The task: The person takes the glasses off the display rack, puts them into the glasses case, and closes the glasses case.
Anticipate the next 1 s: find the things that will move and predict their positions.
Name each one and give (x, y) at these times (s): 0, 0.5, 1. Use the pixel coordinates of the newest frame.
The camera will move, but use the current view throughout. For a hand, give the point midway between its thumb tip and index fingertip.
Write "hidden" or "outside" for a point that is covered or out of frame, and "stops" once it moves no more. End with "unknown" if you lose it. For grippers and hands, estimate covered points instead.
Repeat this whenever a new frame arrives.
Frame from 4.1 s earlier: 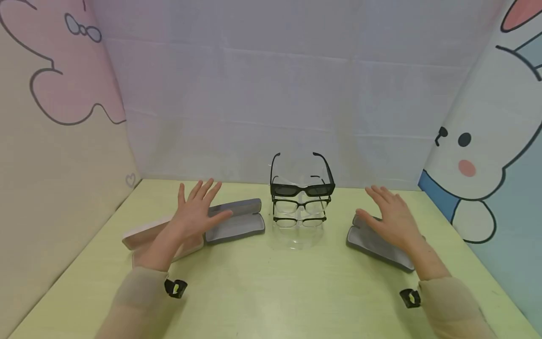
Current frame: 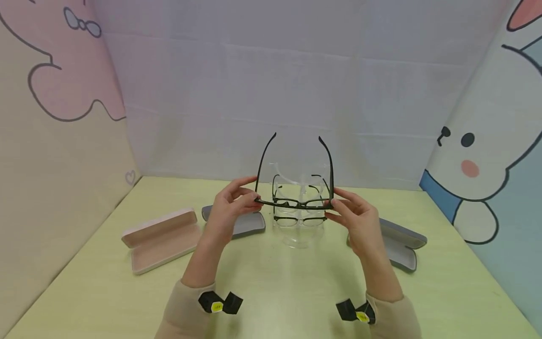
right hand: (330, 193) (329, 198) (323, 208)

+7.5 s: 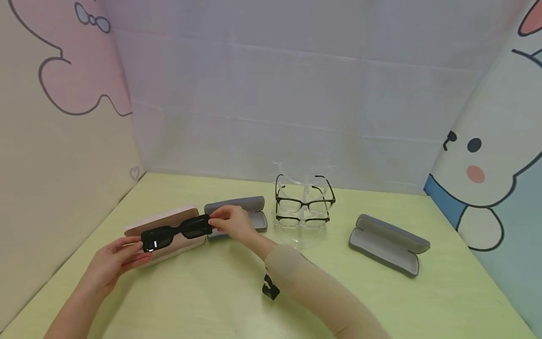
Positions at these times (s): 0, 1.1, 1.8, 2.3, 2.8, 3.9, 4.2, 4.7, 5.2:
black sunglasses: (177, 231) (168, 238) (169, 240) (168, 242) (168, 242) (168, 242) (168, 242) (168, 242) hidden
left hand: (140, 241) (132, 250) (132, 252) (128, 244) (131, 223) (133, 229) (134, 232) (135, 237) (139, 248)
right hand: (207, 220) (196, 225) (196, 226) (193, 214) (190, 203) (190, 211) (188, 218) (191, 225) (194, 236)

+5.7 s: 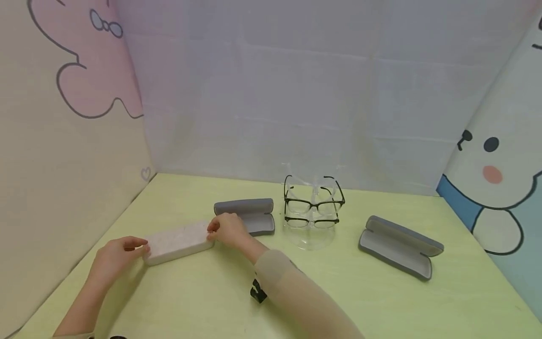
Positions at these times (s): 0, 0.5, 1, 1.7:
left hand: (149, 245) (169, 229) (201, 217) (245, 207)
right hand: (205, 235) (231, 235) (272, 232) (331, 206)

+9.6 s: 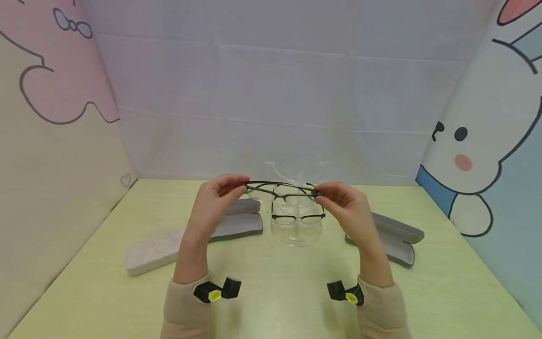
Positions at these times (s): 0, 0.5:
black-framed clear eyeglasses: (281, 192) (266, 206)
left hand: (246, 184) (234, 194)
right hand: (315, 196) (297, 204)

